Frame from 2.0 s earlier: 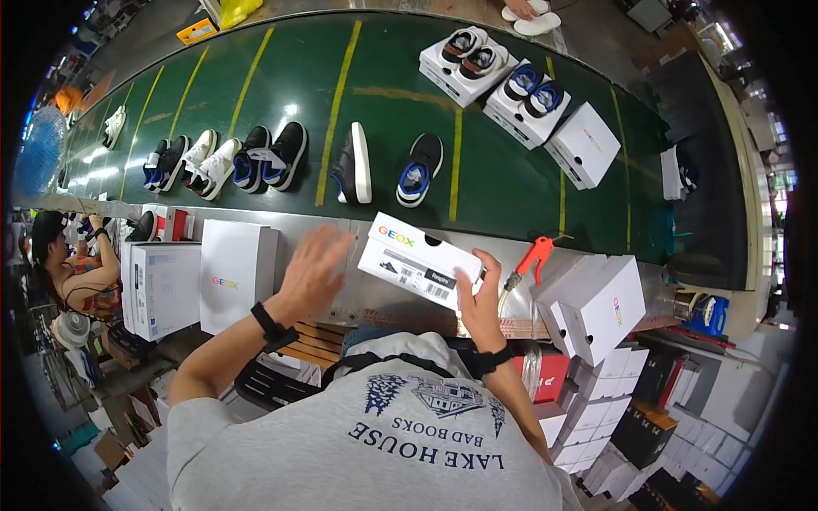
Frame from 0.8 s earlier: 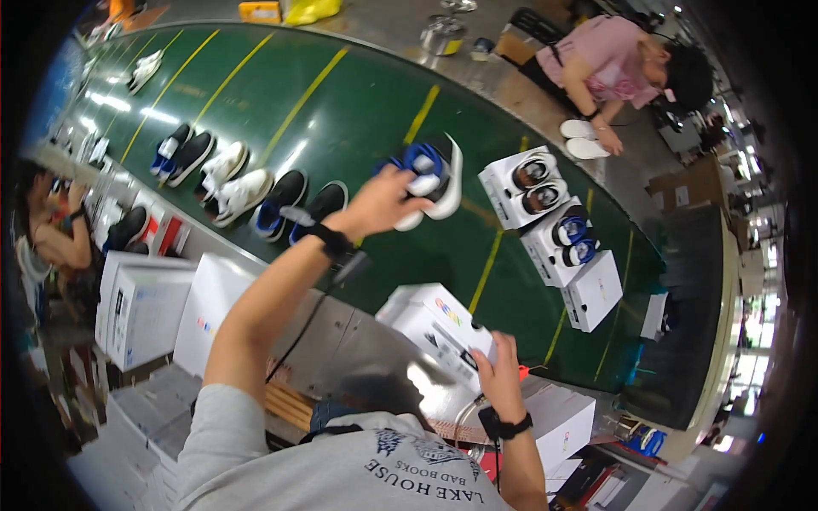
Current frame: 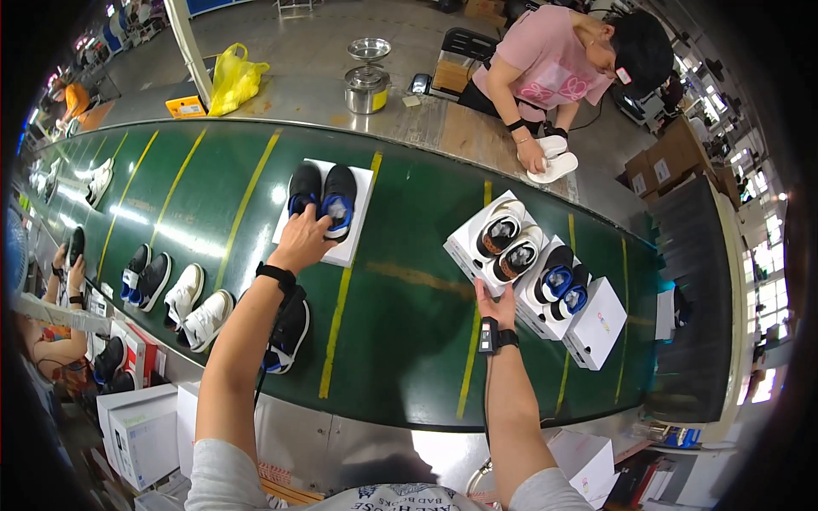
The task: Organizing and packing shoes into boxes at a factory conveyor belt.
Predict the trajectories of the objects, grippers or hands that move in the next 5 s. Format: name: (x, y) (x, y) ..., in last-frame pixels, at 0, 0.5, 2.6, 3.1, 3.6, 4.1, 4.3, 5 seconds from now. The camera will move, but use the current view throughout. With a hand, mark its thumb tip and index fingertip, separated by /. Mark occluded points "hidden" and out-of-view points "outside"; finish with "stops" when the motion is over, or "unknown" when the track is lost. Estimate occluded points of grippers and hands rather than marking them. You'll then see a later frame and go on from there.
pair of black and blue sneakers: (321, 199) (313, 201) (307, 216) stops
white GEOX shoe box: (493, 245) (450, 243) (391, 254) stops
pair of white and brown sneakers: (509, 241) (465, 244) (396, 247) stops
white GEOX shoe box: (582, 466) (582, 466) (582, 466) (559, 477) (549, 474) (400, 456) (373, 466) (384, 460)
barcode label sticker: (281, 353) (281, 353) (281, 353) (281, 353) (293, 341) (325, 494) (339, 509) outside
left hand: (333, 245)/(325, 225) (313, 250)/(307, 228) (315, 400)/(319, 388) (312, 385)/(309, 375) (285, 327)/(277, 316) (313, 434)/(309, 428) (323, 463)/(321, 450) (343, 479)/(344, 476)
right hand: (512, 279)/(490, 279) (473, 291)/(469, 285) (471, 410)/(480, 397) outside/(545, 510) (547, 500)/(558, 502) (411, 479)/(432, 468) (373, 477)/(396, 464) (403, 497)/(416, 498)

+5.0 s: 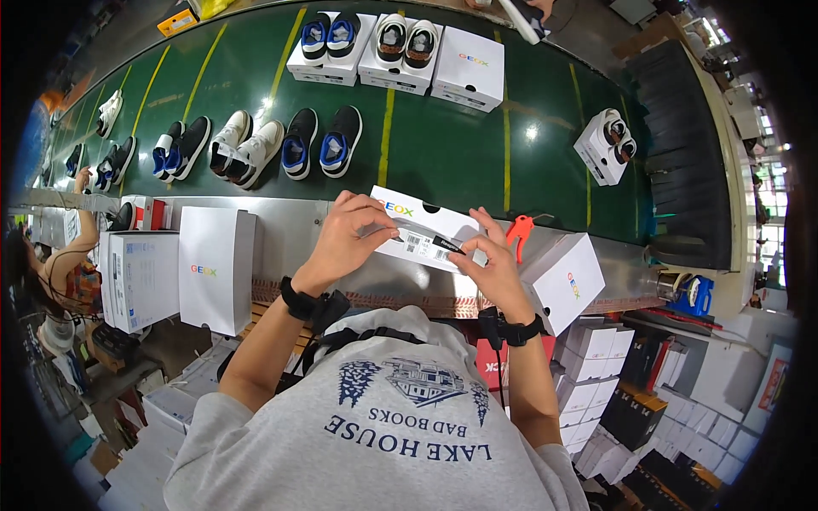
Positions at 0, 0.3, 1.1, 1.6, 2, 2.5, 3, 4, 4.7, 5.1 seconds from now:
white GEOX shoe box: (426, 229) (421, 228) (413, 226) (407, 229) (388, 221) (376, 218) (384, 219) (282, 58) stops
pair of black and blue sneakers: (321, 142) (321, 142) (321, 142) (321, 142) (321, 142) (321, 142) (336, 141) (245, 53) (271, 44) (271, 44)
barcode label sticker: (426, 241) (416, 244) (408, 246) (403, 248) (383, 229) (352, 218) (349, 198) hidden hidden hidden
white GEOX shoe box: (564, 280) (564, 280) (564, 280) (564, 280) (564, 280) (564, 280) (564, 280) (564, 280) (538, 277) (536, 276)
left hand: (390, 232)/(390, 225) (381, 237)/(385, 228) (373, 240)/(376, 232) (364, 230)/(365, 210) (390, 267)/(414, 246) (276, 204)/(289, 169) (345, 165)/(340, 155) (258, 81)/(249, 76) (177, 389)/(221, 426) (200, 496)/outside
right hand: (451, 258)/(465, 257) (448, 259)/(459, 256) (442, 260)/(452, 257) (445, 247)/(463, 229) (439, 235)/(446, 216) (415, 233)/(411, 205) (404, 221)/(412, 201) (323, 161)/(319, 151) (514, 333)/(523, 322) (497, 317)/(510, 309)

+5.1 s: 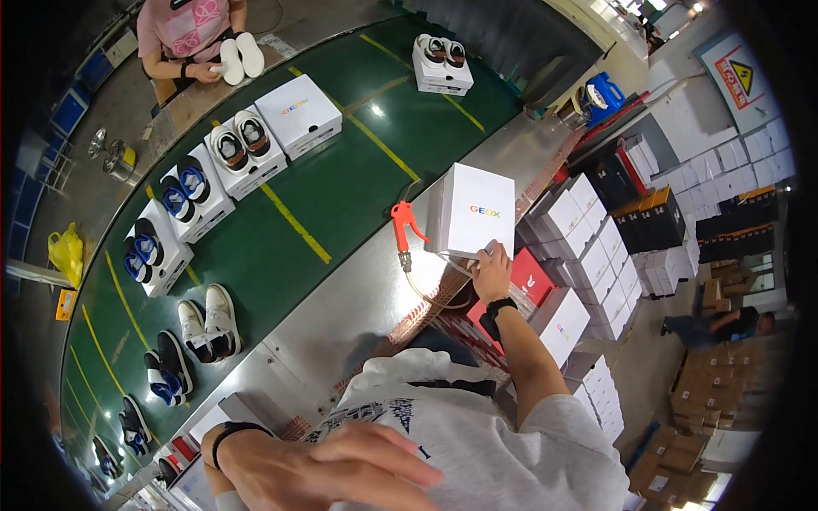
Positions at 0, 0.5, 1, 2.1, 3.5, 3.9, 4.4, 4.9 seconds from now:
white GEOX shoe box: (473, 212) (478, 211) (322, 304) (318, 309) (313, 306) (305, 312) (293, 309) (296, 313)
barcode label sticker: (207, 339) (207, 339) (216, 330) (314, 331) (316, 324) (303, 327) (294, 324) (303, 314)
left hand: outside (227, 320)/(223, 314) (202, 336)/(200, 336) (286, 345)/(284, 336) (308, 353)/(308, 334) (318, 356)/(323, 326) (248, 365)/(231, 340) (231, 319)/(222, 315)
right hand: (476, 268)/(479, 253) (486, 212)/(499, 209) (336, 304)/(330, 282) (351, 324)/(357, 316) (346, 301)/(344, 276) (343, 306)/(340, 283) (323, 308)/(308, 284) (309, 302)/(304, 280)

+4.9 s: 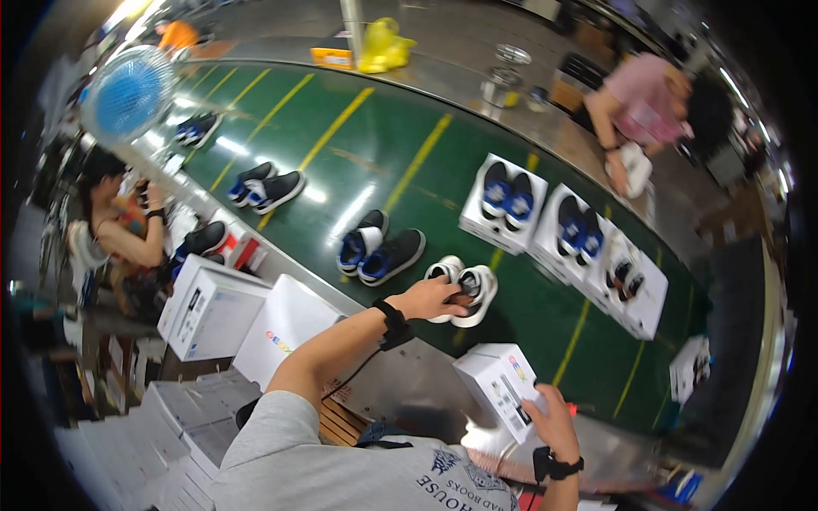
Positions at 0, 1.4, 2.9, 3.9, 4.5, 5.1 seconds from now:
white GEOX shoe box: (501, 387) (457, 188) stops
pair of white and brown sneakers: (460, 290) (460, 181) stops
left hand: (462, 315)/(454, 297) (461, 289)/(466, 262) (446, 484)/(450, 478) (454, 483)/(457, 477) outside outside/(590, 496)
right hand: (526, 404)/(538, 389) (482, 421)/(485, 407) outside outside unknown

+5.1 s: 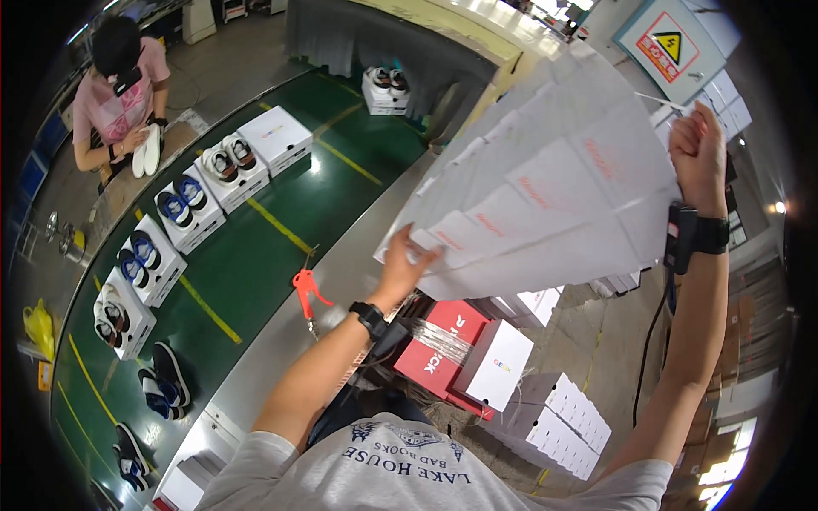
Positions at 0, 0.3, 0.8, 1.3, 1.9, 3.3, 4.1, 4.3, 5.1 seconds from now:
strapped bundle of white shoe boxes: (543, 192) (478, 157) (467, 153) (477, 138) (472, 141) (449, 184) stops
white GEOX shoe box: (558, 187) (506, 92) (498, 87) (493, 90) (487, 104) (253, 320) (270, 385) (265, 415) (238, 420)
barcode label sticker: (168, 360) (168, 360) (168, 360) (168, 360) (168, 360) (168, 360) (168, 360) (168, 360) (181, 337)
left hand: (439, 252)/(406, 225) (377, 239)/(356, 227) (369, 221)/(359, 213) (314, 113)/(319, 105) (363, 60)/(357, 76) (198, 378)/(218, 353) (212, 425)/(235, 399) (209, 424)/(238, 405) (152, 371)/(154, 364)
right hand: (696, 98)/(702, 125) (590, 15)/(577, 24) (557, 23)/(558, 35) (632, 96)/(623, 99) (604, 125)/(563, 121) (420, 300)/(419, 299) (329, 400)/(282, 376) (310, 423)/(253, 415) (268, 429)/(231, 396)

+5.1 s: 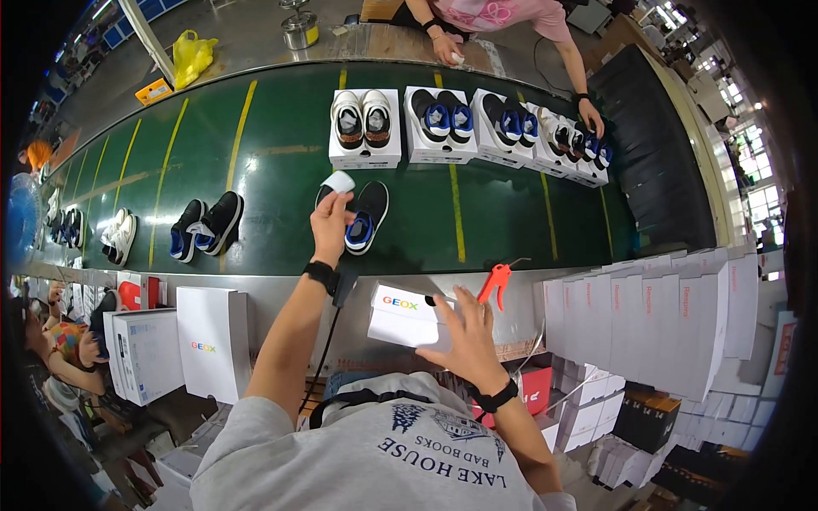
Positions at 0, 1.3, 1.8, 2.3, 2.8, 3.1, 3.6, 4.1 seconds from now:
barcode label sticker: (339, 184) (428, 334) (417, 338) (418, 335) (419, 334) (421, 337) (414, 333) (424, 339)
left hand: (342, 196)/(347, 192) (394, 317)/(393, 313) (381, 327)/(387, 320) (381, 326)/(388, 320) (380, 325)/(388, 320) (376, 329)/(385, 316) (394, 350)/(417, 331) (350, 345)/(377, 321)
right hand: (427, 346)/(439, 300) (446, 333)/(459, 329) (443, 339)/(458, 336) (442, 336)/(456, 334) (439, 336)/(455, 334) (449, 326)/(466, 310) (450, 322)/(458, 306) (434, 333)/(444, 309)

